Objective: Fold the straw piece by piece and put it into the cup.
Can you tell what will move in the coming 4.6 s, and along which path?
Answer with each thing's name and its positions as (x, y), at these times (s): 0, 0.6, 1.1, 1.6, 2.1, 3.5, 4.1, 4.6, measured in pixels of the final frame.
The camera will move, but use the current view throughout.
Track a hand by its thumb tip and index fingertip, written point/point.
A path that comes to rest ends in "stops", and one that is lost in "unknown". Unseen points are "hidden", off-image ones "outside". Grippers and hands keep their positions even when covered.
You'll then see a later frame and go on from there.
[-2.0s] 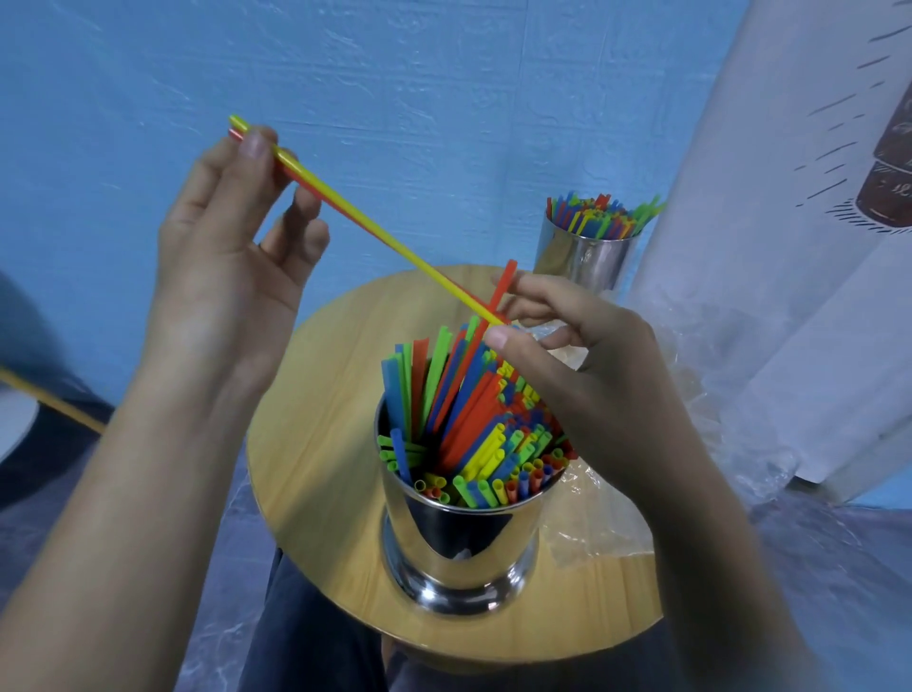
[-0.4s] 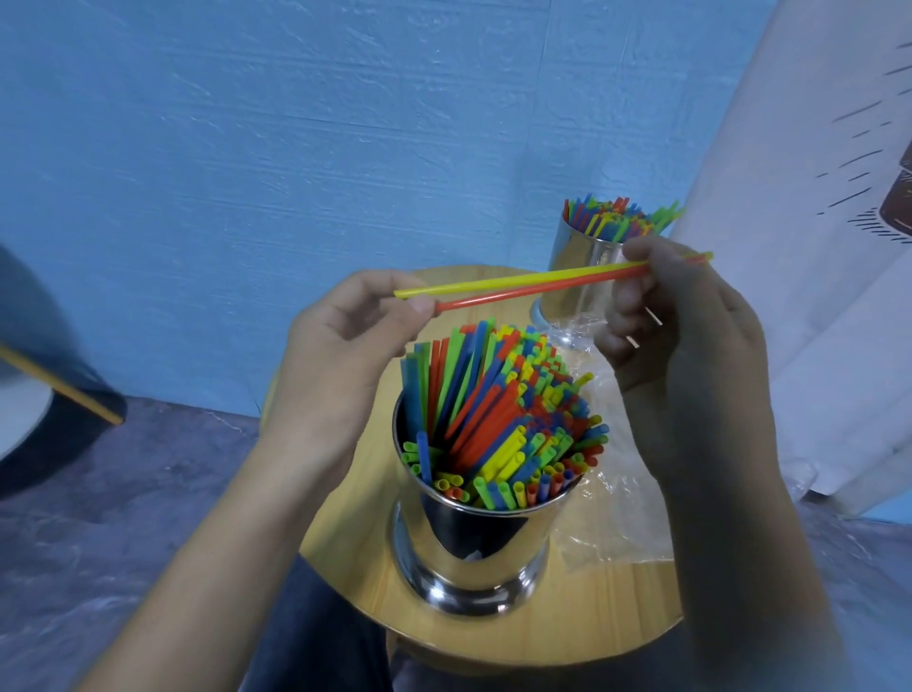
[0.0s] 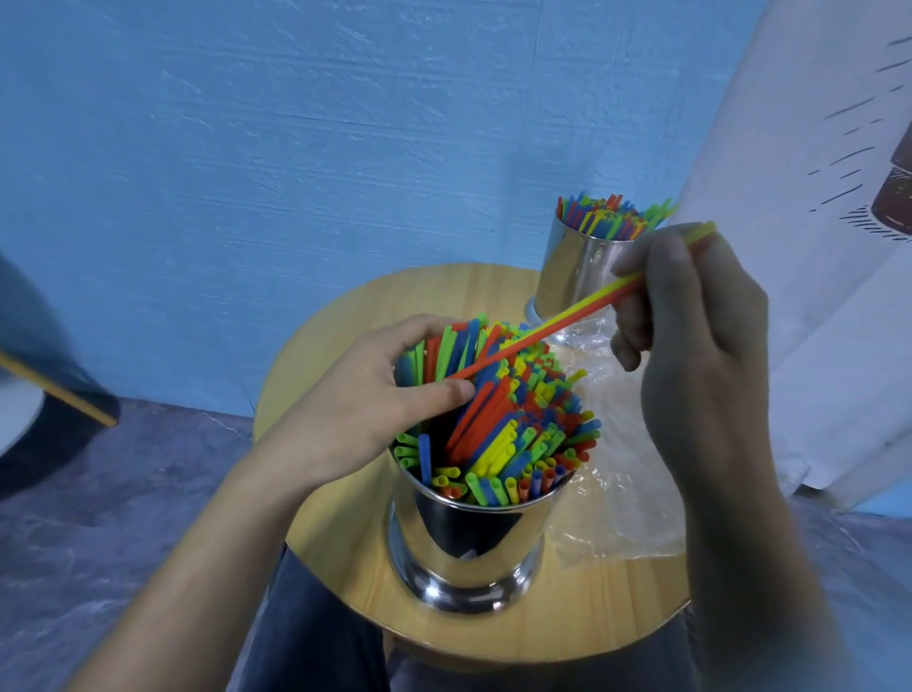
yellow and red straws: (573, 312) (498, 369) hidden hidden hidden hidden hidden hidden
bunch of red straws: hidden (433, 365) (444, 364) (460, 361) (463, 383) (422, 183) (489, 248) (624, 296)
left hand: (473, 384)/(480, 338) (466, 350)/(477, 353) (478, 316)/(487, 319) (492, 314)/(503, 304) (507, 319)/(516, 296) (442, 195)/(452, 197) (456, 241)/(477, 257) (476, 357)/(467, 329)
right hand: (664, 241)/(624, 278) (536, 323)/(520, 324) (540, 315)/(514, 328) (516, 338)/(507, 337) (477, 353)/(474, 356) (512, 320)/(509, 277) (580, 272)/(571, 256) (748, 234)/(712, 260)

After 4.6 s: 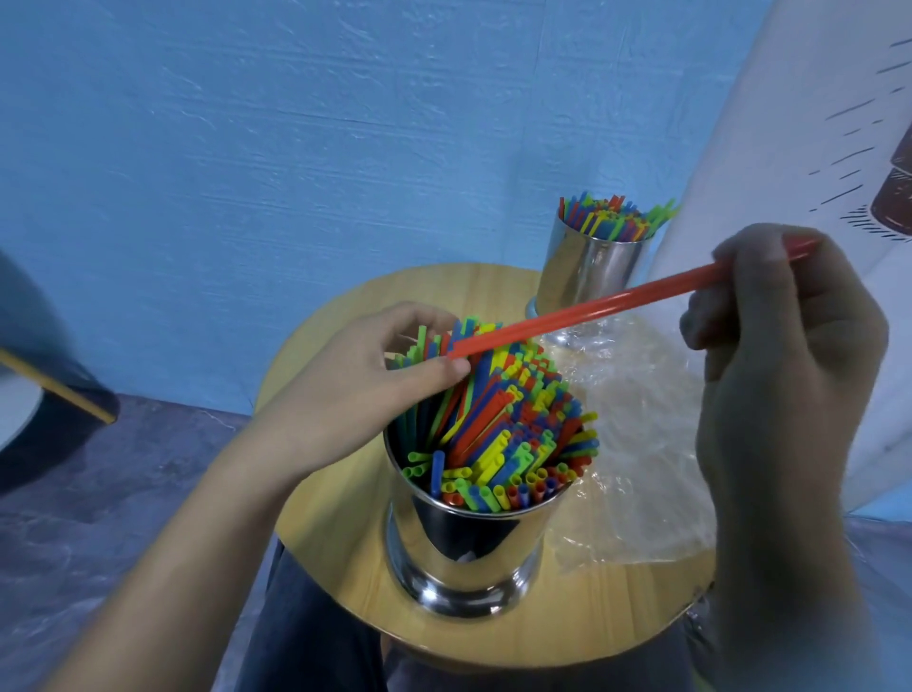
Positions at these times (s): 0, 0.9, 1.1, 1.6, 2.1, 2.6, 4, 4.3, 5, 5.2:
bunch of red straws: (627, 300) (503, 372) (488, 396) hidden hidden hidden hidden hidden hidden hidden
blue and red straws: hidden hidden (440, 372) (451, 362) (388, 229) (446, 269) (485, 406) (485, 406) hidden hidden
green straw: hidden hidden hidden hidden hidden hidden hidden (443, 358) (346, 240) (355, 247)
left hand: (476, 359)/(467, 331) (467, 332)/(461, 337) (468, 325)/(455, 330) (482, 306)/(471, 311) (332, 151)/(325, 142) (340, 211)/(332, 213) (467, 334)/(461, 334) (469, 326)/(451, 323) (263, 172)/(246, 147) (248, 182)/(230, 169)
right hand: (754, 237)/(717, 264) (529, 328)/(528, 329) (521, 327)/(507, 352) (535, 322)/(513, 349) (516, 342)/(498, 344) (541, 319)/(523, 297) (538, 324)/(507, 350) (515, 345)/(515, 359) (529, 340)/(505, 321) (532, 335)/(508, 297)

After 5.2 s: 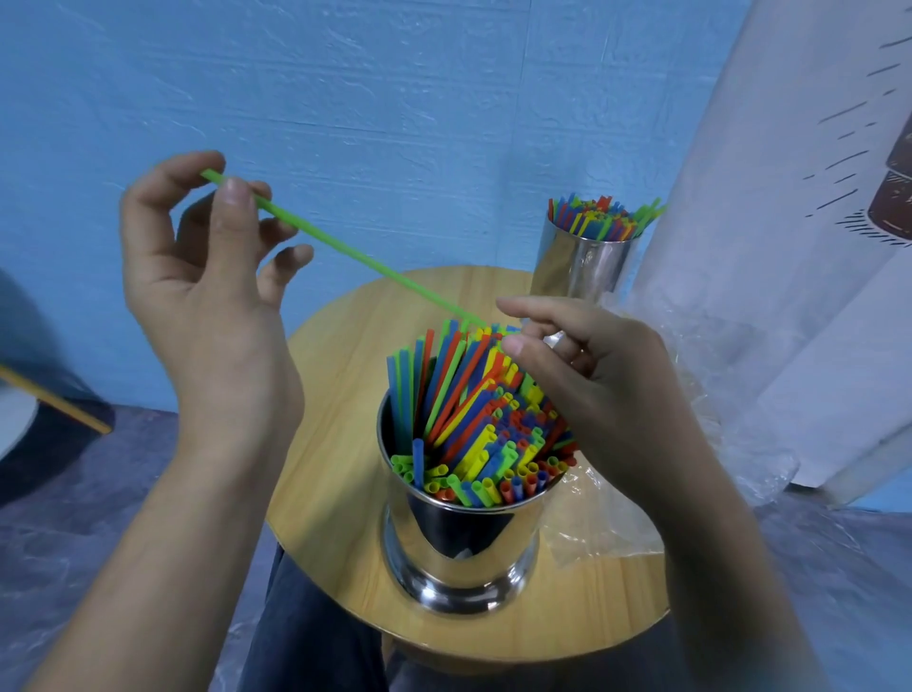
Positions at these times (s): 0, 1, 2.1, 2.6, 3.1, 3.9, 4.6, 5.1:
green straw: (346, 251) (539, 255) hidden hidden hidden hidden hidden hidden
green and yellow straws: hidden hidden hidden hidden hidden hidden (429, 283) (427, 260)
left hand: (240, 189)/(222, 177) (437, 385)/(437, 350) (475, 382)/(479, 354) (480, 354)/(470, 359) (483, 344)/(463, 351) (478, 362)/(480, 362) (411, 201)/(411, 202) (313, 202)/(318, 207)
right hand: (520, 332)/(496, 296) (673, 262)/(665, 252) (490, 341)/(462, 336) (500, 334)/(482, 328) (502, 334)/(474, 331) (511, 342)/(479, 344) (520, 345)/(489, 338) (535, 321)/(513, 307)

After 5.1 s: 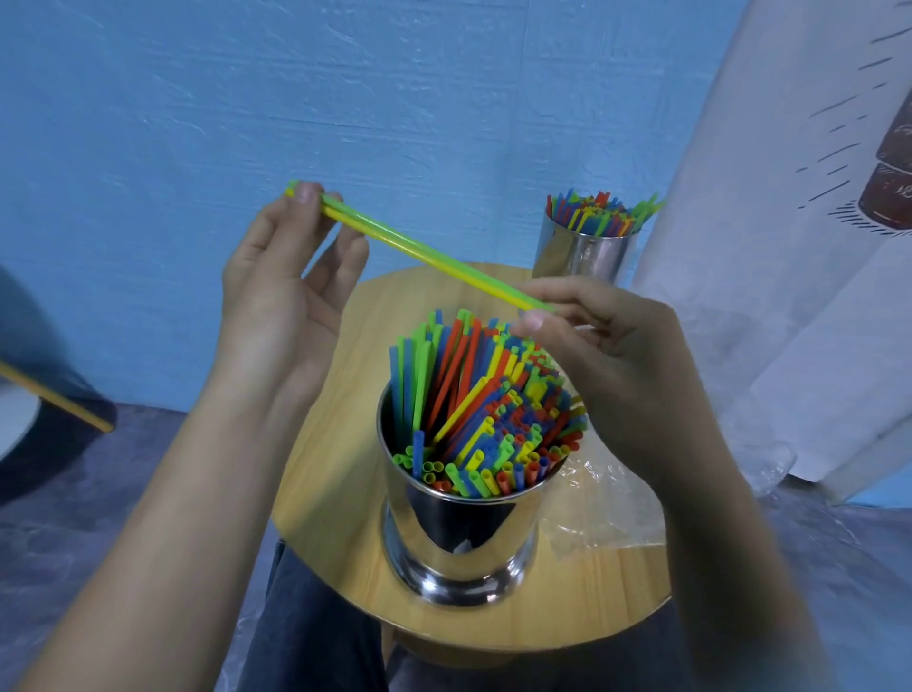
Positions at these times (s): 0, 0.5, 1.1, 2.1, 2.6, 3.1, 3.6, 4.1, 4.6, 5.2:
green and yellow straws: (425, 253) (622, 258) (524, 343) hidden hidden hidden hidden hidden hidden hidden
green and yellow straws: hidden hidden hidden hidden (456, 273) (387, 223) (438, 265) (633, 272) (641, 286) (507, 344)
left hand: (312, 196)/(317, 201) (478, 310)/(457, 272) (466, 320)/(471, 326) (490, 325)/(475, 334) (448, 202)/(450, 203) (295, 132)/(301, 135) (336, 215)/(340, 219) (479, 322)/(471, 276) (495, 348)/(491, 320) (482, 314)/(479, 316)
right hand: (532, 313)/(510, 299) (690, 241)/(662, 242) (537, 304)/(552, 297) (525, 322)/(508, 334) (529, 321)/(506, 327) (518, 323)/(495, 312) (520, 319)/(513, 283) (694, 245)/(650, 264) (688, 247)/(651, 284) (526, 297)/(533, 337)

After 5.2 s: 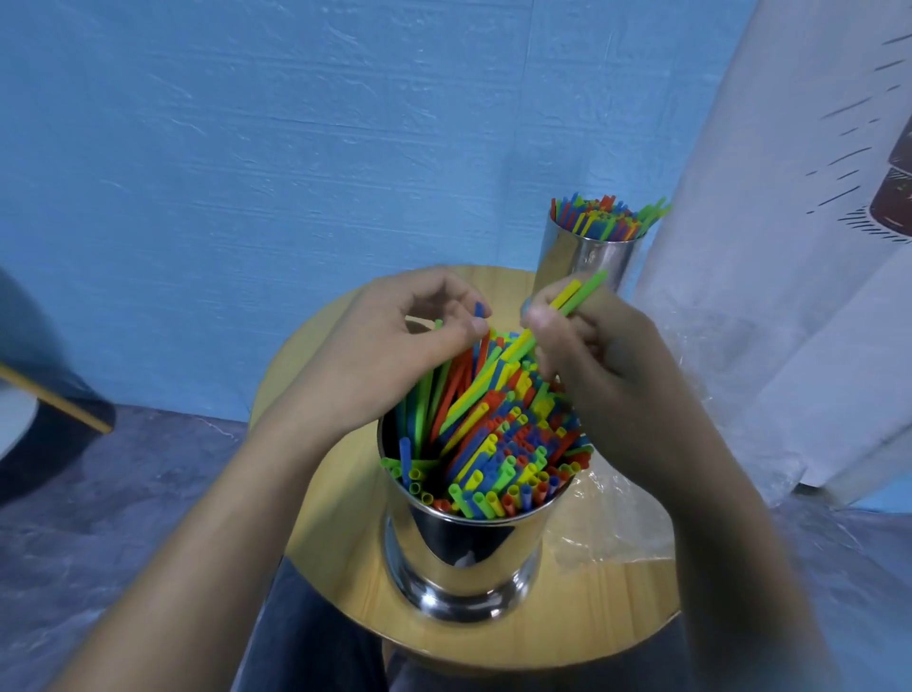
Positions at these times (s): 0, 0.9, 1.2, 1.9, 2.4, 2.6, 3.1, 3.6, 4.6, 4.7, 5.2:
blue straw: (472, 357) (387, 256) (424, 268) (564, 329) (477, 396) (477, 396) hidden hidden hidden hidden hidden
yellow straw: hidden hidden hidden hidden hidden hidden (475, 341) (414, 268) (550, 281) (600, 286) (506, 361)
left hand: (486, 324)/(483, 326) (283, 192)/(275, 177) (308, 226)/(300, 224) (485, 327)/(503, 326) (493, 337)/(490, 339) (491, 329)/(485, 335) (482, 293)/(493, 282) (349, 187)/(354, 169) (417, 282)/(411, 276) (456, 332)/(452, 293) (455, 377)/(472, 387)
right hand: (533, 309)/(540, 349) (531, 323)/(510, 309) (540, 314)/(521, 308) (625, 277)/(605, 271) (538, 330)/(526, 335) (535, 341)/(516, 351) (536, 342)/(511, 348) (537, 339)/(512, 329) (663, 276)/(640, 272) (702, 258)/(681, 271) (517, 327)/(522, 308)

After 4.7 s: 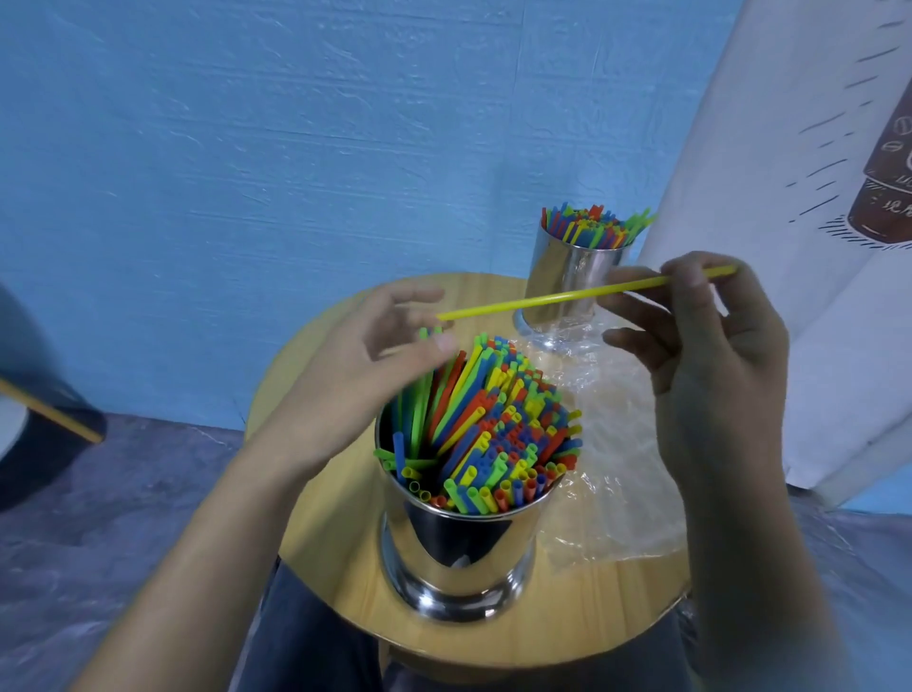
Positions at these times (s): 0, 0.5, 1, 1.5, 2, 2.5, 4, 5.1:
yellow straw: (587, 293) (499, 364) hidden hidden hidden hidden hidden hidden
green straw: hidden hidden hidden hidden (471, 354) (477, 340) (616, 321) hidden
left hand: (451, 337)/(446, 300) (449, 381)/(466, 391) (489, 360)/(494, 353) (471, 354)/(479, 364) (479, 344)/(480, 341) (484, 291)/(481, 294) (466, 404)/(477, 371) (490, 374)/(488, 374)
right hand: (683, 265)/(663, 278) (509, 332)/(513, 314) (519, 348)/(506, 333) (518, 347)/(495, 341) (516, 345)/(498, 339) (531, 342)/(506, 344) (682, 270)/(670, 282) (514, 352)/(489, 364)

